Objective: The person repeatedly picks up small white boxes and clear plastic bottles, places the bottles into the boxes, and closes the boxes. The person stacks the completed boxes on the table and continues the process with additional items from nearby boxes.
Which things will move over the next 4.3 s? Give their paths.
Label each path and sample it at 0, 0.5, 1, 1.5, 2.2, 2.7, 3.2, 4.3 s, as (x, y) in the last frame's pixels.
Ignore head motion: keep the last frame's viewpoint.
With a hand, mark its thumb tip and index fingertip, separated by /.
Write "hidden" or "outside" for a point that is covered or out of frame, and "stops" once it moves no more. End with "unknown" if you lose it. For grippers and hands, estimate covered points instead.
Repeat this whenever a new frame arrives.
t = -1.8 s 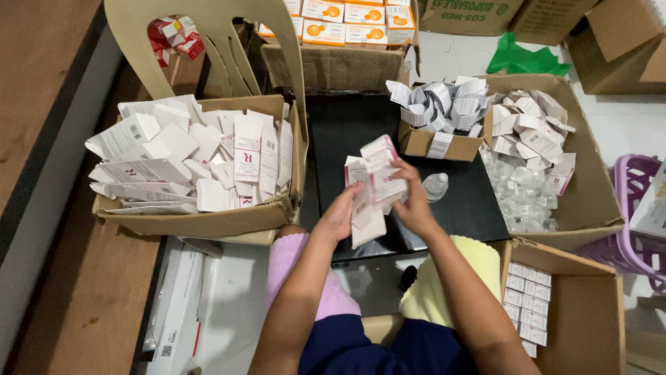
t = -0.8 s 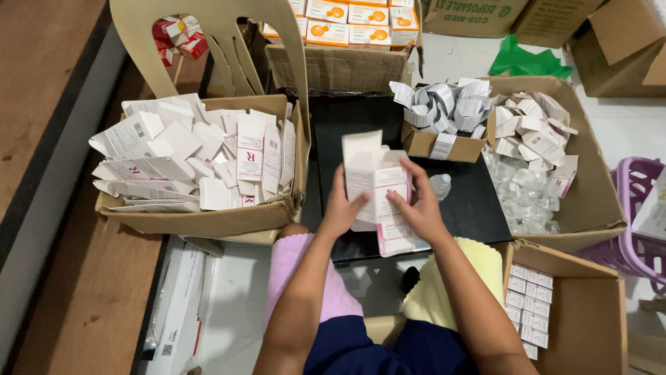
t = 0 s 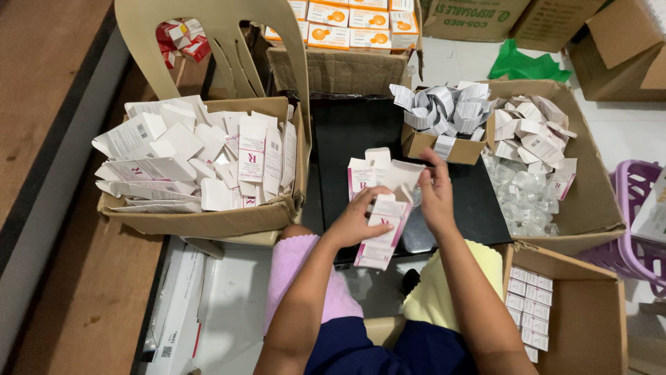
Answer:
white and pink medicine box: (386, 221) (383, 225) (375, 235) (380, 210) (498, 191) (476, 201) (499, 198) (499, 198)
clear plastic bottle: hidden hidden (416, 193) (416, 193) (416, 193) (416, 193) hidden (412, 228)
folded paper leaflet: (443, 147) (443, 147) (443, 147) (443, 147) (443, 147) (438, 156) (433, 198) (413, 236)
left hand: (390, 228)/(388, 192) (390, 229)/(370, 184) (379, 215)/(373, 191) (353, 189)/(368, 197) (407, 189)/(396, 172) (440, 156)/(430, 157) (432, 191)/(432, 191) (408, 243)/(415, 214)
right hand: (423, 172)/(423, 156) (401, 194)/(401, 191) (394, 213)/(388, 193) (391, 226)/(398, 189) (478, 203)/(513, 192) (451, 222)/(493, 196) (449, 211)/(464, 193) (424, 220)/(419, 214)

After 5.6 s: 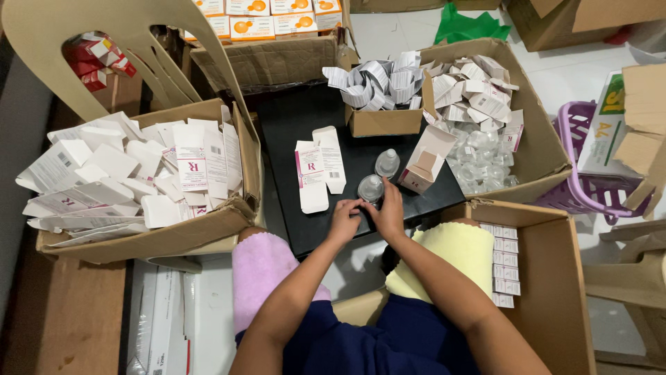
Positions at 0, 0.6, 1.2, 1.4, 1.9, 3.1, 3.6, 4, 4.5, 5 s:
white and pink medicine box: (424, 165) (433, 152) (394, 181) (372, 194) (370, 190) stops
clear plastic bottle: (370, 190) (433, 179) (430, 175) (392, 192) (381, 192) hidden hidden hidden hidden hidden
folded paper leaflet: (369, 200) (423, 180) (417, 176) (383, 196) hidden hidden hidden hidden hidden hidden
left hand: (357, 216)/(362, 198) (406, 186)/(423, 156) (393, 207)/(384, 179) (377, 212)/(372, 183) (381, 216)/(363, 182) (369, 207)/(364, 189) (367, 207)/(363, 189) (368, 207)/(359, 187) (368, 211)/(361, 192) (375, 212)/(357, 189)
right hand: (364, 202)/(385, 174) (429, 193)/(440, 179) (421, 193)/(432, 173) (392, 212)/(405, 184) (381, 213)/(389, 180) (378, 195)/(386, 184) (390, 175)/(395, 154) (383, 192)/(383, 187) (373, 206)/(374, 198) (376, 211)/(366, 200)

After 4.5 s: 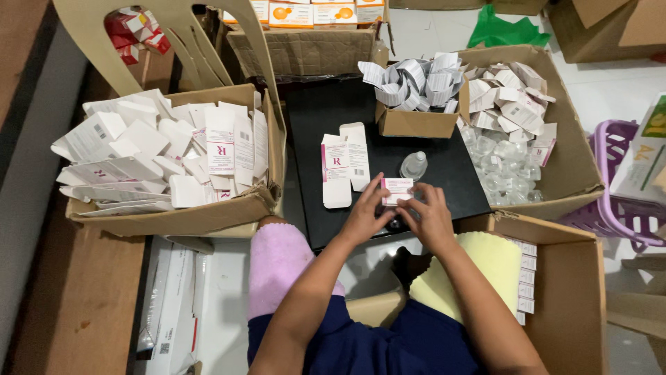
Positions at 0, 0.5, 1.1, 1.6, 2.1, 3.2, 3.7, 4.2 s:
white and pink medicine box: (396, 194) (397, 191) (390, 189) (321, 101) (318, 106) stops
clear plastic bottle: (413, 166) (413, 166) (413, 166) (413, 166) (413, 166) (413, 166) (421, 170) (430, 194)
folded paper leaflet: hidden hidden hidden hidden hidden (421, 169) (464, 171) (425, 198)
left hand: (393, 215)/(389, 195) (399, 217)/(385, 191) (392, 207)/(384, 183) (323, 113)/(313, 92) (352, 147)/(333, 123) (413, 159)/(414, 155) (424, 187)/(411, 163) (420, 209)/(423, 179)
right hand: (400, 211)/(402, 203) (403, 216)/(394, 204) (400, 206)/(411, 188) (408, 182)/(413, 166) (436, 167)/(437, 162) (445, 171)/(443, 167) (479, 182)/(483, 175) (441, 187)/(432, 183)

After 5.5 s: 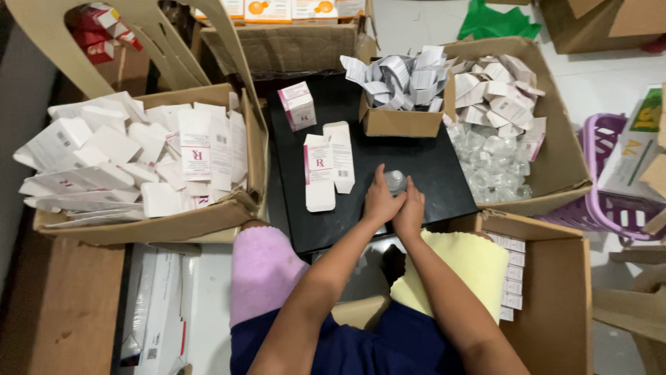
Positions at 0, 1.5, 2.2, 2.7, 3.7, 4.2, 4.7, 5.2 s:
white and pink medicine box: (328, 165) (342, 192) (347, 194) (344, 206) (355, 208) (331, 166) (329, 168) (327, 163)
clear plastic bottle: (394, 182) (380, 165) stops
folded paper leaflet: (395, 189) (386, 158) (386, 158) (386, 158) (386, 158) (386, 158) (376, 169) (378, 170)
left hand: (404, 194)/(380, 165) (318, 178)/(319, 172) (354, 202)/(338, 172) (353, 209)/(339, 173) (318, 190)/(326, 161) (340, 192)/(304, 159) (340, 190)/(306, 164) (338, 185)/(311, 168)
right hand: (395, 198)/(410, 179) (353, 201)/(359, 176) (368, 183)/(359, 177) (370, 189)/(366, 181) (369, 182)/(368, 166) (383, 181)/(386, 174) (377, 181)/(406, 138) (383, 176)/(405, 153)

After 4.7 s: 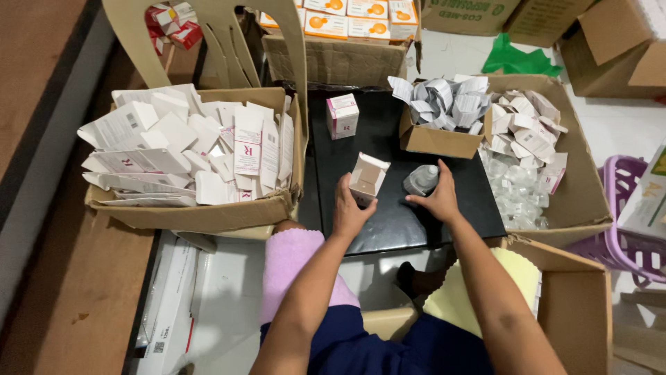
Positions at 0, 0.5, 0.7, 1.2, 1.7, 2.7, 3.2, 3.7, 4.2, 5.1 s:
white and pink medicine box: (366, 180) (364, 175) (365, 176) (377, 187) (385, 200) (385, 194) (374, 187) (377, 184) (376, 185) (378, 159)
clear plastic bottle: (421, 180) (422, 182) (425, 180) (395, 175) (383, 202) (377, 197) (374, 191) hidden hidden hidden
folded paper leaflet: (416, 185) (417, 186) (415, 181) (388, 178) hidden hidden hidden hidden hidden hidden
left hand: (375, 202)/(347, 173) (374, 197)/(352, 178) (373, 198)/(348, 171) (379, 210)/(373, 175) (378, 219)/(378, 178) (377, 218)/(372, 176) (382, 210)/(356, 167) (384, 208)/(358, 169) (381, 196)/(369, 178) (356, 172)/(349, 145)
right hand: (409, 198)/(442, 160) (414, 194)/(438, 174) (415, 191)/(434, 173) (397, 192)/(410, 159) (403, 216)/(386, 185) (387, 206)/(384, 177) (389, 185)/(389, 178) (392, 198)/(381, 185) (394, 178)/(396, 167) (385, 178)/(377, 159)

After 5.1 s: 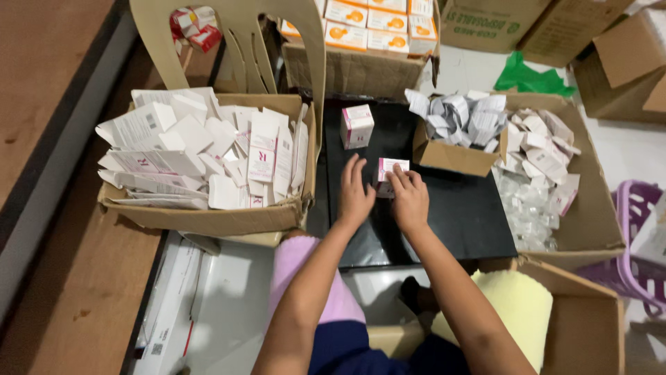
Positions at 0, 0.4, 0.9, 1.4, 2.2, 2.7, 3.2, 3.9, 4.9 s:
white and pink medicine box: (392, 175) (389, 137) (388, 135) (386, 113) (386, 130) stops
white and pink medicine box: (270, 152) (270, 152) (270, 152) (270, 152) (267, 160) (412, 189) (405, 206) (424, 225) (405, 225)
left hand: (368, 185)/(363, 159) (360, 134)/(362, 119) (358, 133)/(360, 119) (361, 131)/(360, 115) (274, 170)/(264, 161) (382, 198)/(376, 181) (413, 225)/(395, 200) (412, 239)/(420, 226) (407, 232)/(424, 224)
right hand: (397, 193)/(390, 174) (391, 149)/(386, 134) (394, 154)/(388, 140) (385, 139)/(382, 117) (390, 235)/(384, 214) (436, 211)/(430, 191) (416, 236)/(432, 201) (449, 227)/(447, 211) (427, 226)/(432, 219)

